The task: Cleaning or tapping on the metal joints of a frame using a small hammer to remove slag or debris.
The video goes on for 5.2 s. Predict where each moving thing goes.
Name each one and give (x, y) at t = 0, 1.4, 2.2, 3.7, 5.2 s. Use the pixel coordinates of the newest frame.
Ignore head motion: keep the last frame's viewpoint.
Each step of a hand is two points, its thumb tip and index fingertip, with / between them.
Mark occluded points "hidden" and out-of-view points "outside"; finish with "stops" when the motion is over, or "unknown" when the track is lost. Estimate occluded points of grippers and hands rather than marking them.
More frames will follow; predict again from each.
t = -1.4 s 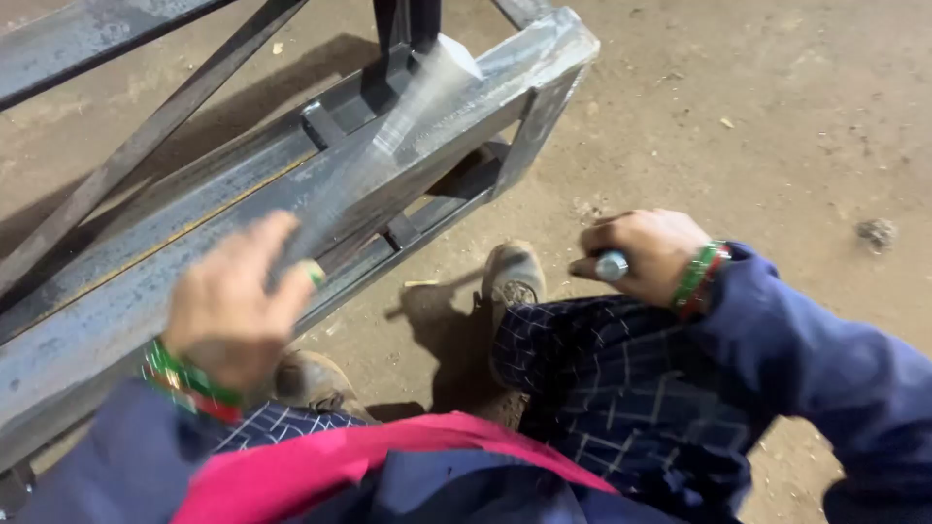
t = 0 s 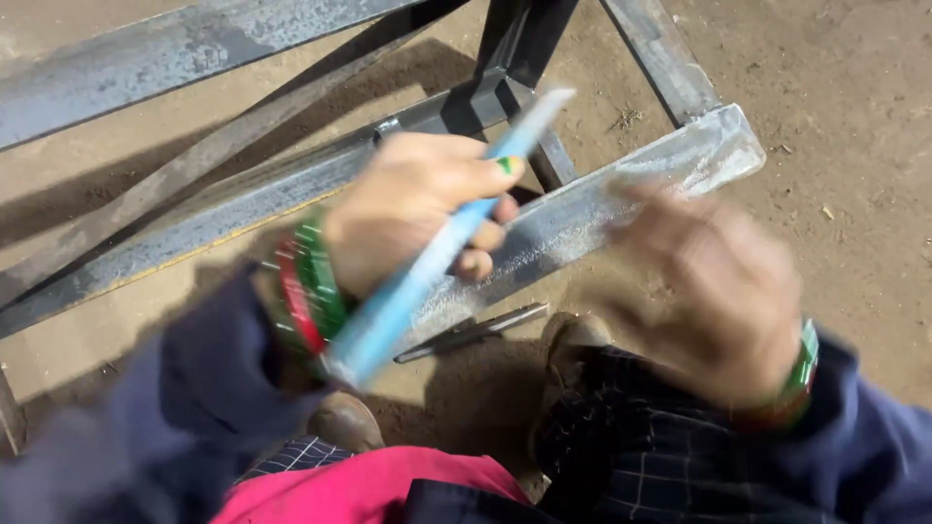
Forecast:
blue metal chisel: (449, 240) (506, 62) (484, 80) (526, 133) (521, 114)
left hand: (513, 168)/(504, 205) (509, 70)/(496, 95) (461, 122)/(470, 84) (533, 144)/(520, 123) (529, 134)/(541, 132)
right hand: (581, 292)/(613, 241) (610, 53)/outside (611, 52)/outside (613, 54)/outside (610, 56)/outside

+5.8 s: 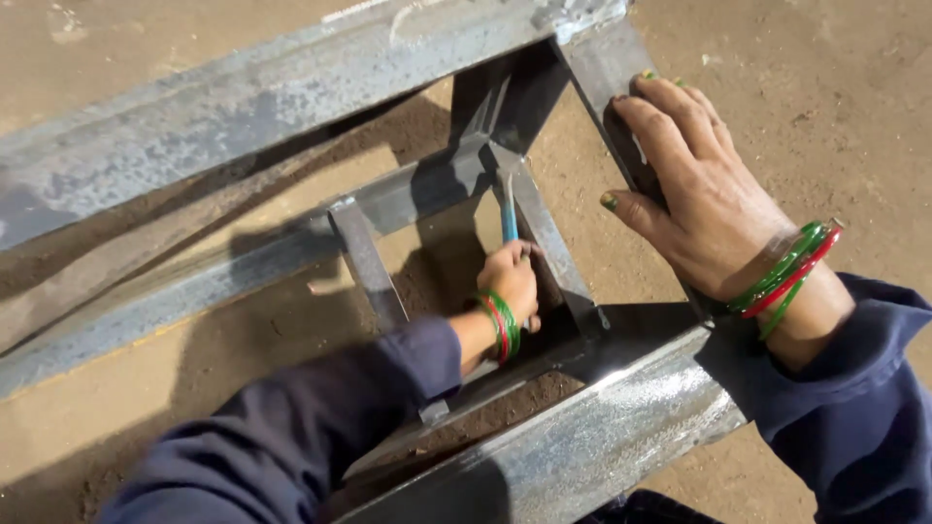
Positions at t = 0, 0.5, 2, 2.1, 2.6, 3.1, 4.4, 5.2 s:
blue metal chisel: (510, 233) (510, 194) (498, 175) (493, 183) (479, 174) (503, 290) (467, 168) (508, 193)
left hand: (521, 242)/(535, 234) (525, 220)/(539, 219) (489, 206)/(488, 193) (479, 208)/(485, 189) (472, 197)/(485, 178) (507, 322)/(501, 278) (470, 175)/(468, 175) (521, 196)/(519, 192)

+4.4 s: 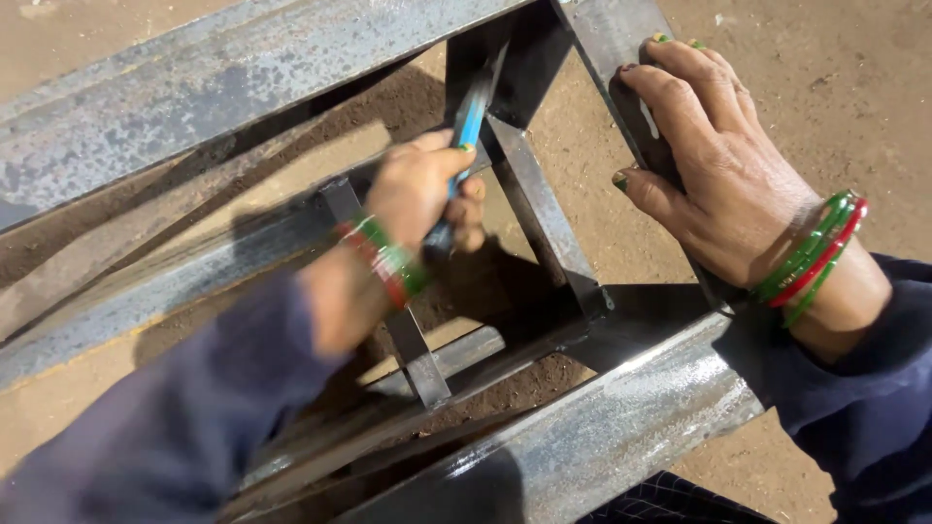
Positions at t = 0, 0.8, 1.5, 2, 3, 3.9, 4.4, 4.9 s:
blue metal chisel: (463, 148) (507, 174) (482, 160) (482, 152) (486, 186) (410, 166) (437, 129) (436, 171)
left hand: (466, 156)/(465, 156) (520, 177)/(519, 173) (490, 167)/(495, 148) (496, 171)/(500, 165) (501, 187)/(501, 184) (400, 222)/(385, 167) (425, 198)/(411, 135) (431, 215)/(418, 157)

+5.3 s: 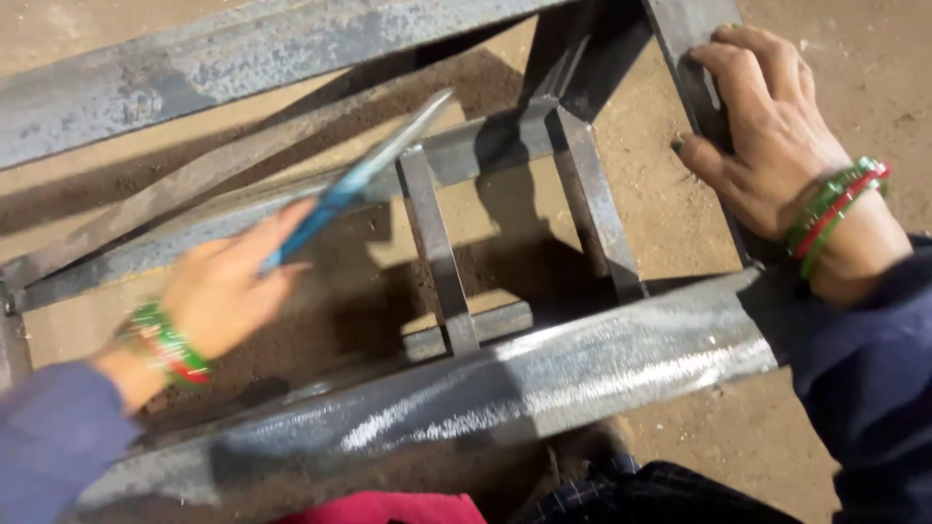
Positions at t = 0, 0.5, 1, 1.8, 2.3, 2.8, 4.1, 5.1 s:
blue metal chisel: (342, 192) (311, 131) (295, 147) (420, 92) (187, 230) (341, 143) (322, 166) (393, 204)
left hand: (296, 270)/(306, 201) (236, 207)/(287, 144) (233, 223)/(287, 166) (367, 151)/(412, 98) (205, 269)/(207, 217) (339, 186)/(341, 186) (338, 187)/(344, 170) (397, 229)/(396, 228)
right hand: (687, 147)/(704, 51) (682, 138)/(694, 45) (676, 139)/(692, 49) (679, 140)/(695, 45) (669, 138)/(692, 50) (671, 145)/(694, 58) (673, 144)/(687, 47) (666, 152)/(680, 78)

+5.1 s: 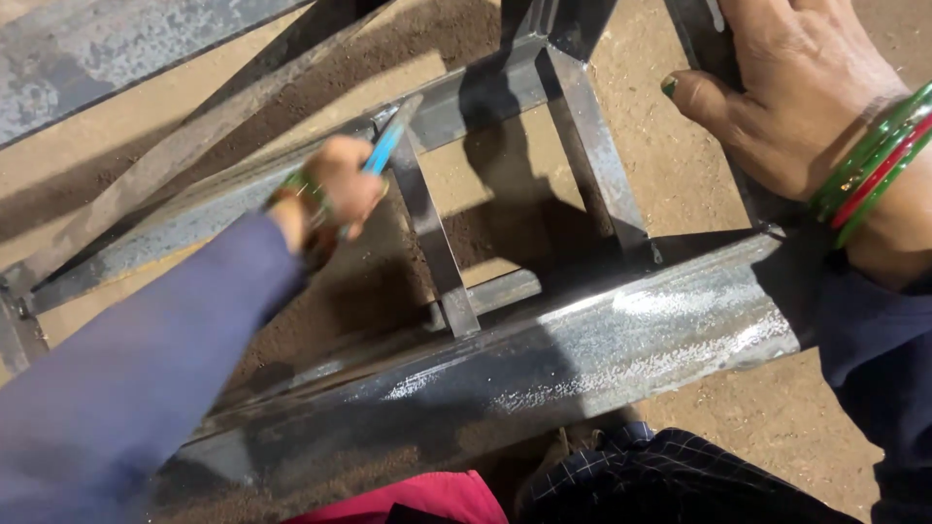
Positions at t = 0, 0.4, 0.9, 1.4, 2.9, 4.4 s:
blue metal chisel: (377, 160) (387, 165) (339, 193) (341, 195) (521, 124) (517, 118)
left hand: (383, 188)/(382, 187) (406, 183)/(403, 184) (358, 212)/(357, 205) (354, 218)/(356, 184) (514, 142)/(512, 134) (514, 136)/(516, 124)

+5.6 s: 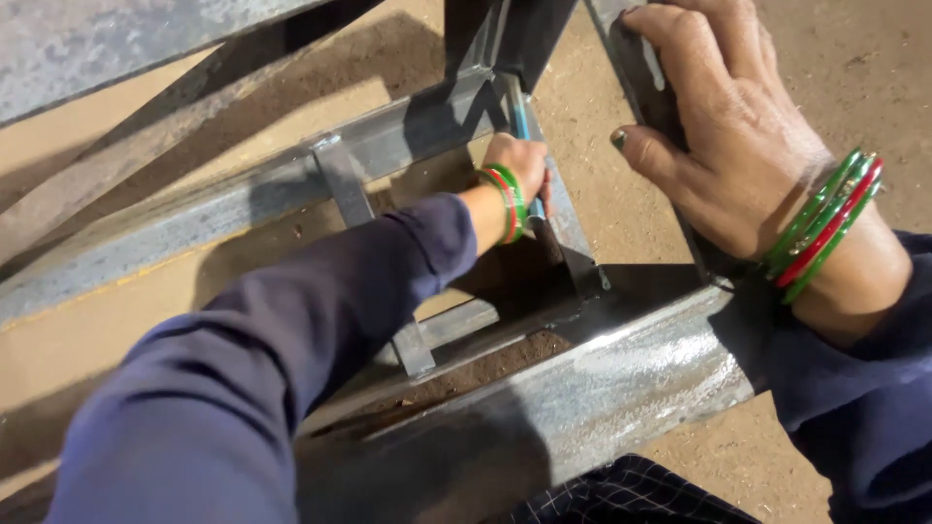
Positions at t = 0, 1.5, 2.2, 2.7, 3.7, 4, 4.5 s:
blue metal chisel: (526, 146) (532, 145) (521, 153) (520, 200) (502, 164) (523, 186) (526, 158)
left hand: (539, 166)/(536, 179) (538, 161)/(524, 117) (528, 169)/(511, 122) (530, 203)/(511, 158) (511, 164)/(502, 146) (530, 193)/(509, 146) (530, 166)/(513, 114)
right hand: (629, 145)/(635, 23) (643, 153)/(647, 29) (646, 153)/(648, 23) (651, 157)/(656, 31) (652, 160)/(653, 33) (650, 159)/(653, 30) (664, 164)/(668, 31)

